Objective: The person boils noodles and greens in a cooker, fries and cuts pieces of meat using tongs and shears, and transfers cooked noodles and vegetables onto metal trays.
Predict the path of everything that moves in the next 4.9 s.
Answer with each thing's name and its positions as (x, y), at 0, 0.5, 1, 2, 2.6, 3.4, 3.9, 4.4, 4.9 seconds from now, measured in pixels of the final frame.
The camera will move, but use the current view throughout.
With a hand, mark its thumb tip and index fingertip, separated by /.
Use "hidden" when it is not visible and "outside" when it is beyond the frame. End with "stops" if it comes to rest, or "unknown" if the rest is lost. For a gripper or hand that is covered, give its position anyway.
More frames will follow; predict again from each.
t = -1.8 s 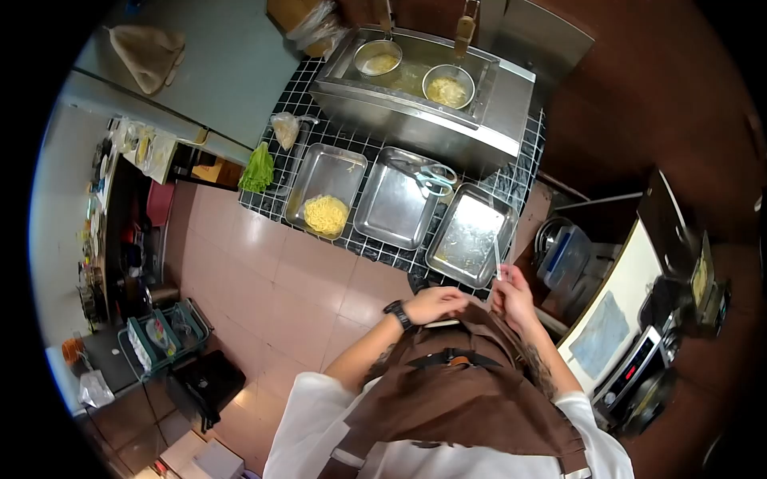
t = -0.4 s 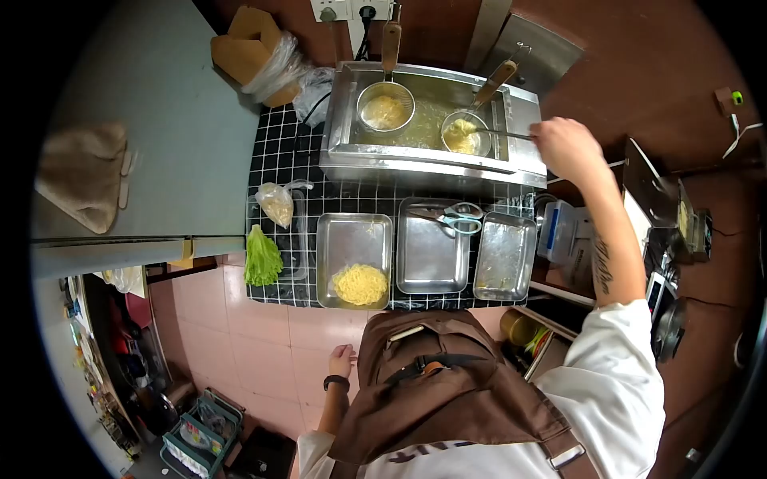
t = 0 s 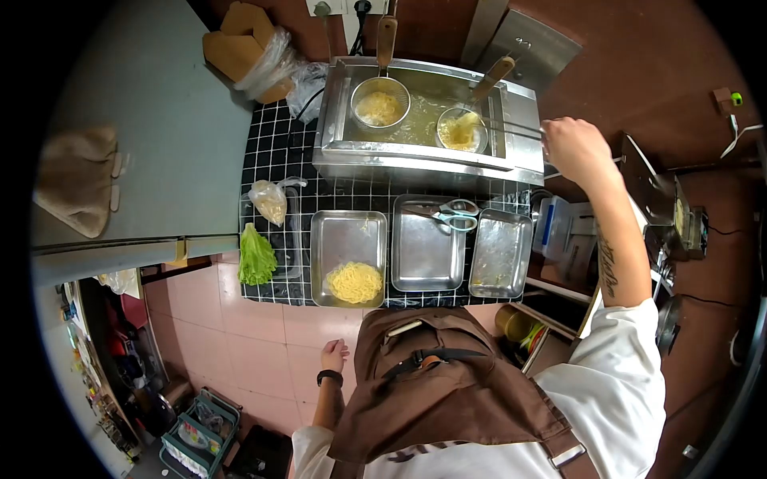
long metal tongs: (511, 128) (506, 121) (511, 133) (472, 104) (421, 60) (433, 56) (392, 111) (445, 32) (391, 111)
portion of long golden noodles: (379, 108) (379, 108) (379, 108) (379, 108) (358, 91) (361, 83) (370, 108) (346, 70) (369, 109)
right hand: (552, 142)/(556, 139) (551, 125)/(547, 123) (549, 143)/(549, 147) (512, 118)/(517, 113) (481, 56)/(480, 55) (490, 58)/(485, 57) (418, 103)/(423, 105) (512, 35)/(509, 30) (416, 104)/(420, 104)

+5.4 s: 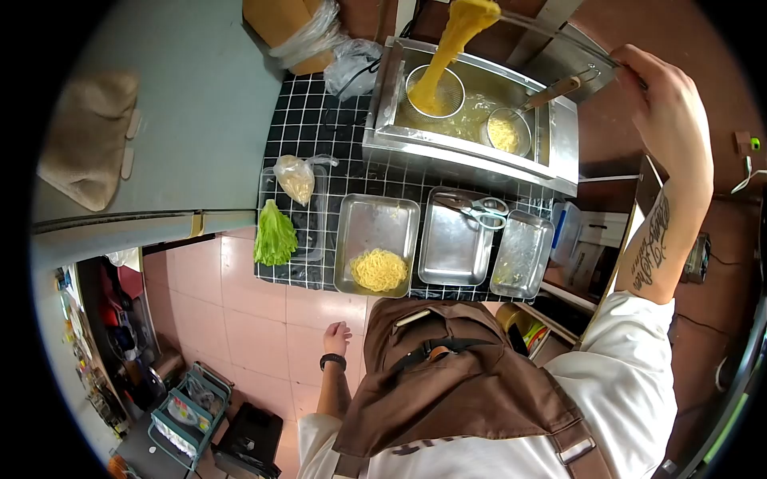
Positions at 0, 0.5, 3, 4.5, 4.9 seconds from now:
long metal tongs: (560, 37) (534, 114) hidden (702, 257) (698, 254)
portion of long golden noodles: (448, 50) (433, 97) hidden hidden hidden
right hand: (625, 67)/(618, 53) (575, 123)/(576, 126) unknown

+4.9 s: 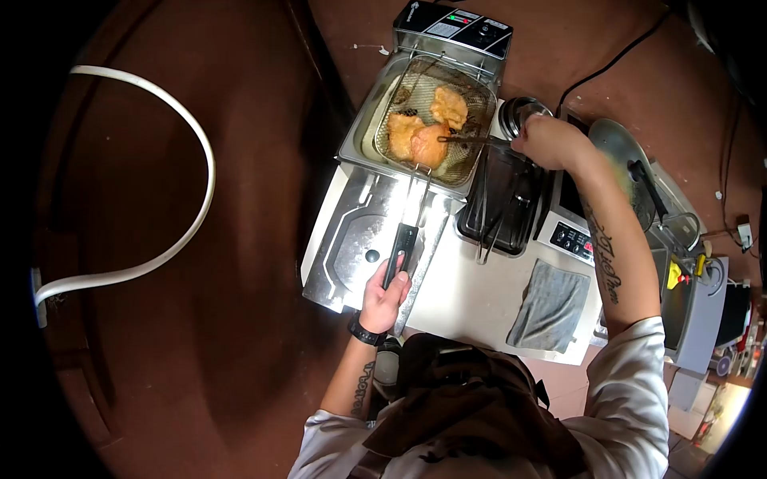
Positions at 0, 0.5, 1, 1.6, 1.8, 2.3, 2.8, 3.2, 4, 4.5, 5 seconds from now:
long metal tongs: (479, 140) (473, 129) (479, 137) (477, 125) (467, 147) (443, 113) (442, 127) (466, 127) (478, 121) (495, 115) (527, 329)
orange-red fried meat cutlet: (429, 145) (432, 148) (441, 156) (442, 126) (439, 134) (441, 144) (430, 144) (430, 140) (427, 117) (443, 111) (439, 86)
golden fried meat piece: (403, 135) (404, 138) (411, 140) (415, 139) (409, 133) (414, 142) (410, 125) (406, 124) (398, 135) (425, 148) hidden
left hand: (405, 274)/(406, 258) (404, 271)/(406, 256) (399, 266)/(401, 251) (401, 248)/(404, 236) (403, 243)/(405, 231) (396, 252)/(400, 239) (397, 241)/(403, 232) (397, 241)/(405, 232) (396, 217)/(411, 223) (471, 414)/(469, 401) (524, 447)/(518, 438)
right hand: (517, 145)/(529, 147) (516, 137)/(518, 134) (519, 116)/(511, 114) (511, 123)/(510, 124) (503, 141)/(502, 140) (476, 93)/(472, 90) (476, 141)/(476, 140) (498, 129)/(502, 129) (521, 132)/(516, 127) (529, 119)/(521, 112) (510, 103)/(506, 103)

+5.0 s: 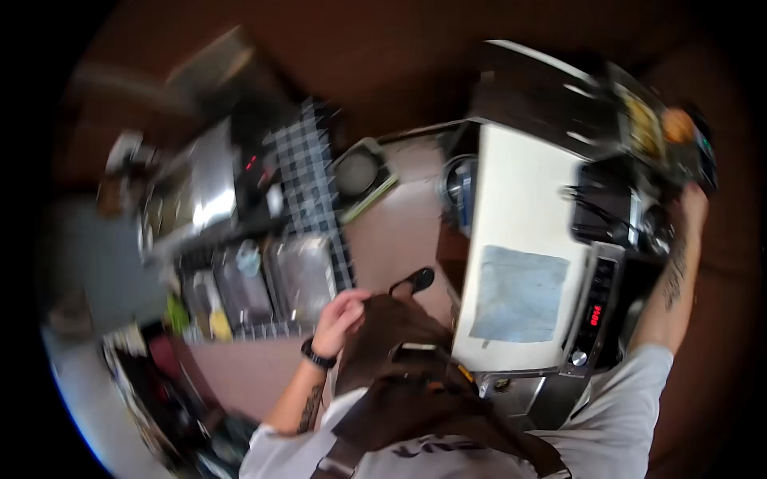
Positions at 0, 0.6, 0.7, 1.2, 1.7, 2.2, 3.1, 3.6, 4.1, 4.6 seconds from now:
long metal tongs: (555, 233) (331, 321) (324, 327) (255, 335) (236, 323) (283, 322) (282, 315) stops
kitchen shears with light blue handles: (246, 257) (246, 257) (246, 257) (246, 257) (246, 264) (333, 303) (335, 317) (332, 316) (324, 306) (333, 326)
orange-red fried meat cutlet: (678, 125) (315, 274) (306, 282) (304, 281) (304, 281) (304, 281) (300, 290) stops
left hand: (360, 307)/(368, 297) (301, 394)/(303, 385) (299, 394)/(302, 387) (265, 344)/(273, 343) (239, 349)/(245, 341) (279, 340)/(285, 346) (274, 333)/(281, 337) stops
right hand: (686, 183)/(682, 182) (347, 335)/(347, 338) (333, 335)/(333, 338) (268, 356)/(274, 353) (243, 271)/(245, 265) (328, 321)/(337, 317) (321, 330)/(333, 333) (319, 330)/(331, 335) (312, 316)/(323, 325) (316, 340)/(331, 337)

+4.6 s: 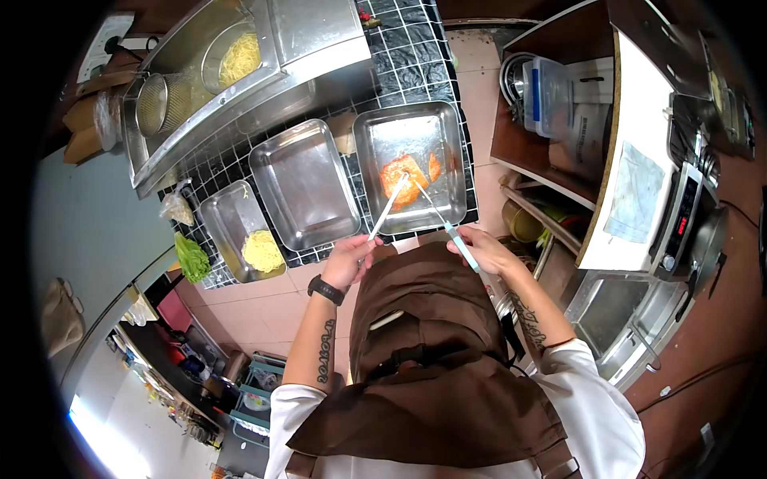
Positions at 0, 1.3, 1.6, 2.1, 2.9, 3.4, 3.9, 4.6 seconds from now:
orange-red fried meat cutlet: (404, 180) (404, 186) (409, 188) (414, 186) (420, 191) (413, 182) (414, 183) (418, 192)
left hand: (371, 241)/(380, 245) (374, 242)/(382, 248) (378, 243)/(387, 248) (377, 252)/(386, 257) (374, 253)/(383, 259) (372, 246)/(381, 251) (370, 248)/(381, 254) (365, 253)/(372, 261)
right hand: (446, 246)/(452, 240) (451, 258)/(462, 264) (444, 254)/(457, 257) (447, 253)/(462, 260) (441, 232)/(449, 246) (449, 256)/(460, 260) (438, 256)/(450, 261) (436, 247)/(450, 257)

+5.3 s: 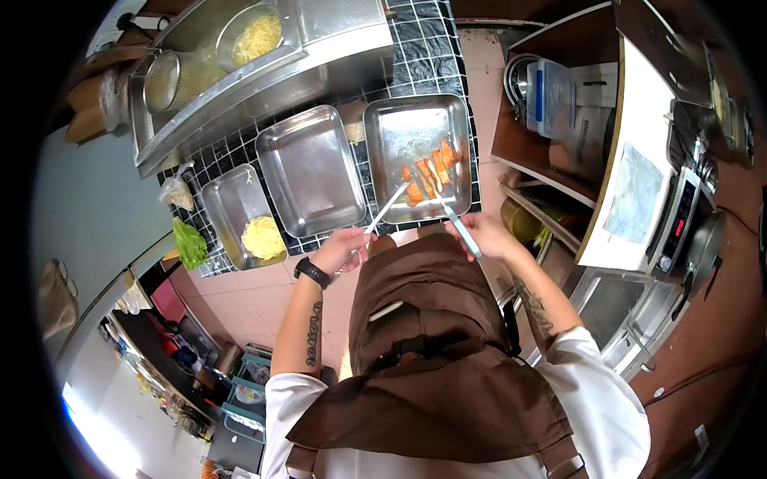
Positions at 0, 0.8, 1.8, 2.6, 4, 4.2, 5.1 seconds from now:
long metal tongs: (383, 212) (327, 189) (333, 187) stops
kitchen shears with light blue handles: (451, 214) (322, 143) (320, 150) stops
head of green lettuce: (189, 242) (189, 242) (188, 244) (163, 285) (161, 268) (181, 263) (176, 254)
single lettuce leaf: hidden hidden hidden (228, 202) (277, 41) (251, 54) (240, 56)
left hand: (366, 235)/(374, 242) (328, 225)/(302, 211) (184, 249)/(181, 242) (149, 284)/(149, 263) (165, 271)/(157, 247) (183, 263)/(172, 247) (208, 273)/(201, 266)
right hand: (445, 226)/(458, 242) (336, 146)/(333, 135) (177, 243)/(184, 226) (156, 236)/(158, 236) (157, 117)/(166, 99) (138, 92)/(152, 71) (322, 232)/(329, 215)

